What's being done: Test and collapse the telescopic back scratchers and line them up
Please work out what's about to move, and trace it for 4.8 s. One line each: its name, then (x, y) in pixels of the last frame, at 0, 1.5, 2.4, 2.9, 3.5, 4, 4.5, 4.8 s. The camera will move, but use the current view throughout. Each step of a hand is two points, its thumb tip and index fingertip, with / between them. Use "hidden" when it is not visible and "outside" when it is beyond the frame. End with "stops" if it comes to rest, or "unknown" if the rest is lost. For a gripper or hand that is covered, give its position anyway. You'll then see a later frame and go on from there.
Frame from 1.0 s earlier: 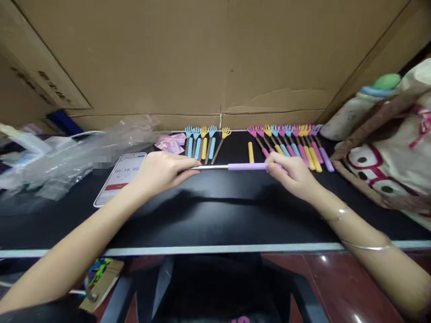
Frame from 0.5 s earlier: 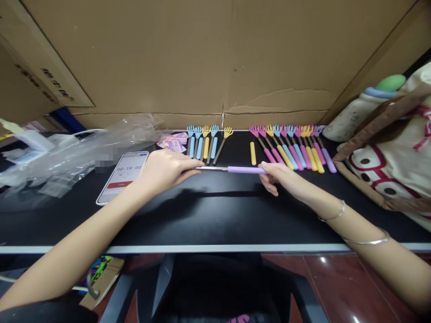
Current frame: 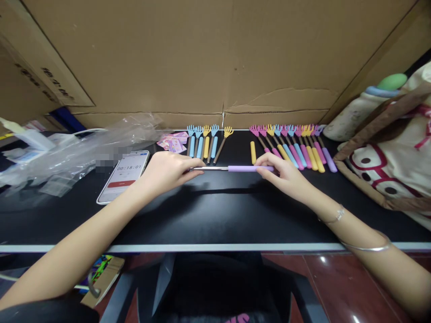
left hand: (201, 170)/(197, 167) (203, 170)/(200, 166) (200, 169)/(199, 166) (199, 169)/(197, 165) (192, 163)/(189, 164) (197, 164)/(195, 163) (200, 167)/(197, 167) (201, 170)/(199, 169)
right hand: (257, 170)/(257, 170) (261, 165)/(268, 175) (262, 168)/(267, 172) (266, 164)/(267, 170) (259, 169)/(260, 174) (261, 165)/(267, 175) (264, 164)/(264, 175) (270, 173)/(265, 170)

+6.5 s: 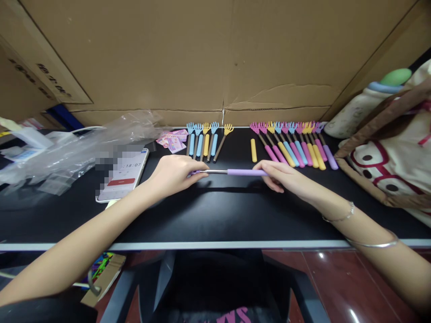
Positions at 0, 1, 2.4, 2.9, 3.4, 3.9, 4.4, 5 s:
left hand: (205, 172)/(206, 171) (203, 167)/(205, 164) (203, 169)/(208, 166) (200, 166)/(204, 162) (202, 165)/(207, 162) (206, 167)/(210, 165) (202, 168)/(205, 161) (198, 164)/(200, 163)
right hand: (259, 166)/(254, 176) (263, 164)/(265, 170) (263, 164)/(261, 163) (263, 168)/(262, 168) (265, 166)/(259, 168) (264, 163)/(255, 171) (265, 162)/(261, 163) (260, 169)/(254, 173)

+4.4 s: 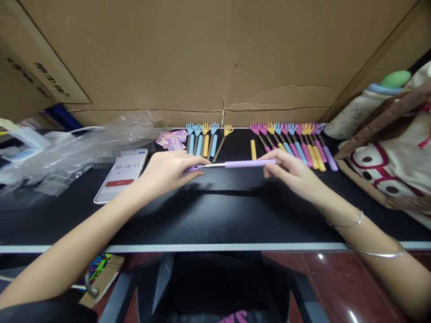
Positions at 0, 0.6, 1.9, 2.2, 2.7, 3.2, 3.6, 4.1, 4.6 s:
left hand: (201, 170)/(204, 162) (197, 165)/(199, 164) (196, 168)/(201, 160) (200, 168)/(201, 161) (199, 166)/(196, 160) (199, 164)/(199, 161) (201, 165)/(200, 163) (202, 166)/(202, 163) (204, 168)/(204, 166)
right hand: (265, 163)/(261, 164) (260, 170)/(254, 175) (265, 161)/(264, 173) (268, 159)/(266, 171) (263, 166)/(259, 167) (259, 168)/(256, 172) (260, 168)/(255, 172) (261, 167)/(256, 180) (261, 164)/(260, 180)

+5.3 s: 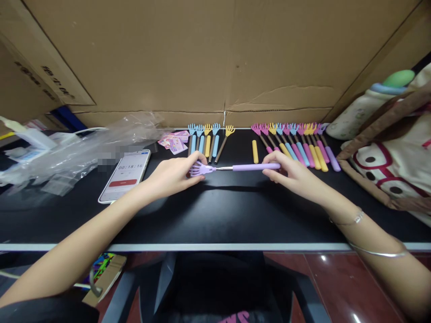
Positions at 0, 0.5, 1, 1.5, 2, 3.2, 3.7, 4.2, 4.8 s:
purple telescopic back scratcher: (234, 168) (230, 181) stops
left hand: (203, 176)/(201, 166) (201, 188)/(200, 176) (199, 187)/(201, 176) (199, 186)/(198, 175) (198, 183)/(197, 175) (196, 183)/(196, 175) (195, 185)/(196, 176) (198, 185)/(195, 177) (196, 188)/(195, 176)
right hand: (264, 171)/(265, 169) (258, 186)/(262, 183) (260, 185)/(262, 182) (264, 185)/(265, 183) (265, 186)/(267, 184) stops

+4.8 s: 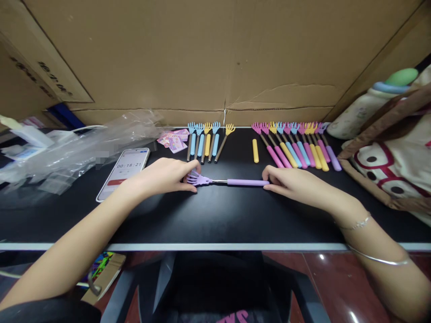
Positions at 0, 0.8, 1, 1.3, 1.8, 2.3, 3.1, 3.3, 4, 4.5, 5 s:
purple telescopic back scratcher: (228, 182) (228, 182) (228, 182) (228, 182) (229, 182) (230, 176) (232, 142) (231, 156) (233, 160) (233, 174) (222, 148)
left hand: (195, 187)/(194, 175) (195, 189)/(194, 175) (195, 190)/(195, 176) (202, 190)/(200, 176) (212, 184)/(210, 180) (214, 175)/(213, 173) (143, 141)/(136, 142) (116, 154)/(113, 152) (173, 161)/(169, 164) (219, 172)/(213, 176) (125, 146)/(119, 153)
right hand: (265, 186)/(270, 184) (265, 185)/(270, 185) (265, 185)/(268, 184) (265, 184)/(265, 182) (237, 185)/(234, 181) (233, 178)/(235, 177) (314, 150)/(313, 147) (337, 157)/(336, 155) (287, 161)/(283, 161) (235, 175)/(241, 177) (314, 155)/(312, 156)

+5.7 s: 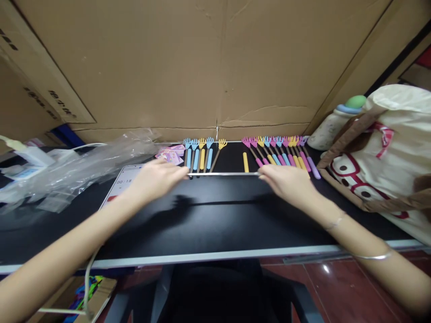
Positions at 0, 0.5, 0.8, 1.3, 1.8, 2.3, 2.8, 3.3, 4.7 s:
purple telescopic back scratcher: (226, 174) (230, 194) (229, 195) (225, 170) (222, 168) (227, 181) (226, 186) (226, 168) (227, 194)
left hand: (183, 174)/(177, 179) (216, 192)/(210, 196) (217, 192)/(208, 196) (124, 168)/(118, 175) (123, 167)/(116, 171) (186, 176)/(181, 182) (216, 183)/(209, 188) (117, 167)/(109, 175) (221, 190)/(209, 193)
right hand: (261, 176)/(265, 179) (233, 192)/(242, 196) (229, 194)/(238, 195) (302, 171)/(303, 170) (308, 169)/(304, 167) (258, 180)/(258, 180) (227, 186)/(232, 187) (316, 169)/(316, 166) (226, 194)/(236, 195)

